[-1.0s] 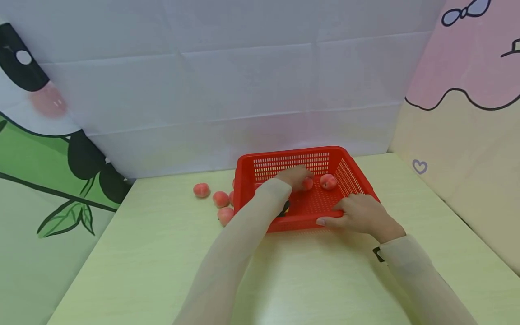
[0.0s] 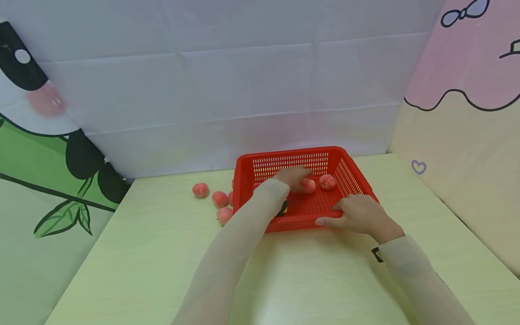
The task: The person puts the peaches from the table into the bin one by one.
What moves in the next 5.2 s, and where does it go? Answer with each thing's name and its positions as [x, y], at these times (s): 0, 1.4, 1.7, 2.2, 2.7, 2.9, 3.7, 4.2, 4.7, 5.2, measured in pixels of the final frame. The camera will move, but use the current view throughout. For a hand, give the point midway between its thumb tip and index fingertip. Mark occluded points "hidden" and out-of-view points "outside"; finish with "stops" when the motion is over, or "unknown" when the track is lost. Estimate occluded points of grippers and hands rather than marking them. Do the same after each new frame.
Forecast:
left hand: [304, 184] [279, 136] [248, 130] [213, 156] [203, 178] [202, 181] [204, 187] [204, 190] stops

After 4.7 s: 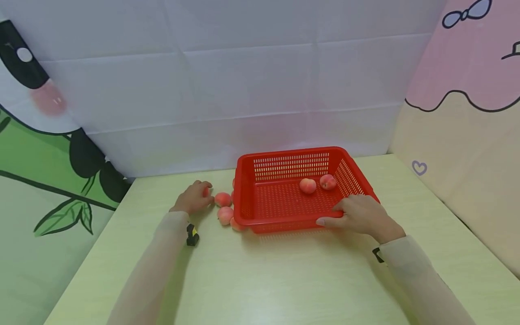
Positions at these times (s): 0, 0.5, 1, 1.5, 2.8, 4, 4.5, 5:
small pink peach: [206, 192] [205, 194] [205, 196] [206, 198] [197, 184] [243, 148] [261, 147] [272, 148]
left hand: [205, 192] [204, 193] [204, 196] [205, 199] [200, 183] [242, 150] [258, 149] [271, 150]

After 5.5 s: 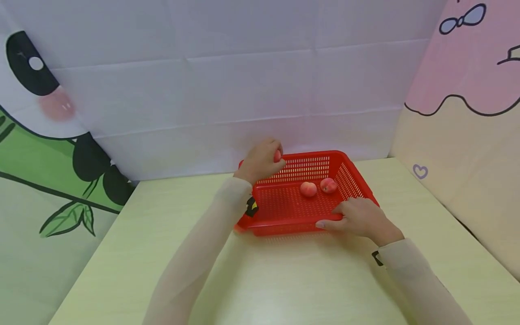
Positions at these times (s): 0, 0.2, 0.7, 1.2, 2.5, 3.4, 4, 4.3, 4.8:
small pink peach: [277, 156] [279, 159] [282, 166] [284, 168] [289, 186] [290, 190] stops
left hand: [275, 158] [277, 162] [281, 170] [281, 170] [287, 187] [288, 191] [288, 189] [290, 179] [286, 150]

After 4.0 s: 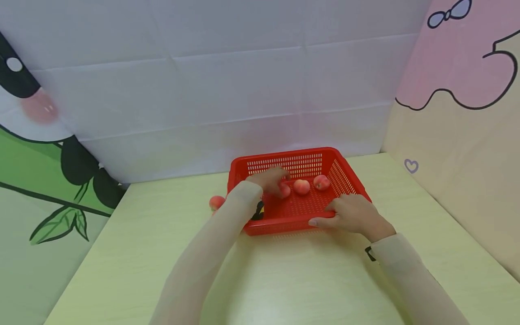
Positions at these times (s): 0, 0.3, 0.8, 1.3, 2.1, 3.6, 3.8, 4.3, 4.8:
small pink peach: hidden hidden hidden [218, 218] [218, 218] hidden hidden [213, 207] [206, 195]
left hand: [281, 187] [283, 178] [278, 148] [244, 137] [210, 189] [222, 225] [221, 224] [215, 210] [211, 199]

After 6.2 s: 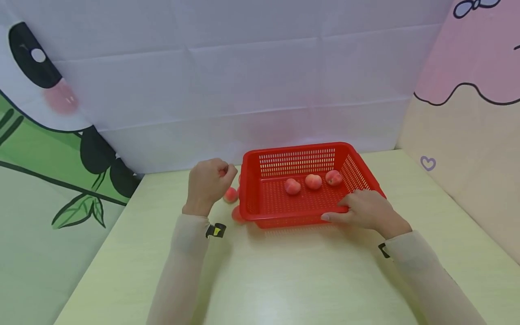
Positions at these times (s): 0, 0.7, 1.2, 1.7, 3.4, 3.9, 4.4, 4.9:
small pink peach: [223, 172] [244, 133] [264, 131] [273, 137] [275, 184] stops
left hand: [219, 173] [248, 130] [267, 130] [272, 136] [273, 185] stops

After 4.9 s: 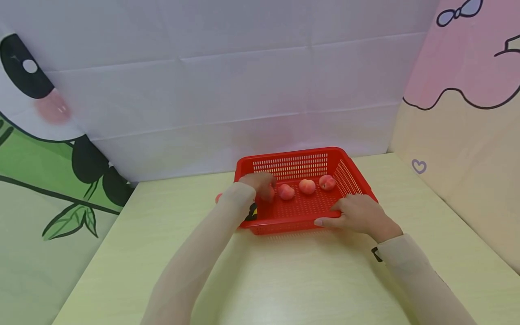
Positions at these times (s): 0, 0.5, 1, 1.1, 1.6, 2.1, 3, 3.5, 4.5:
left hand: [269, 193] [272, 169] [251, 142] [243, 141] [215, 156] [216, 186] [233, 216] [237, 221] [232, 215]

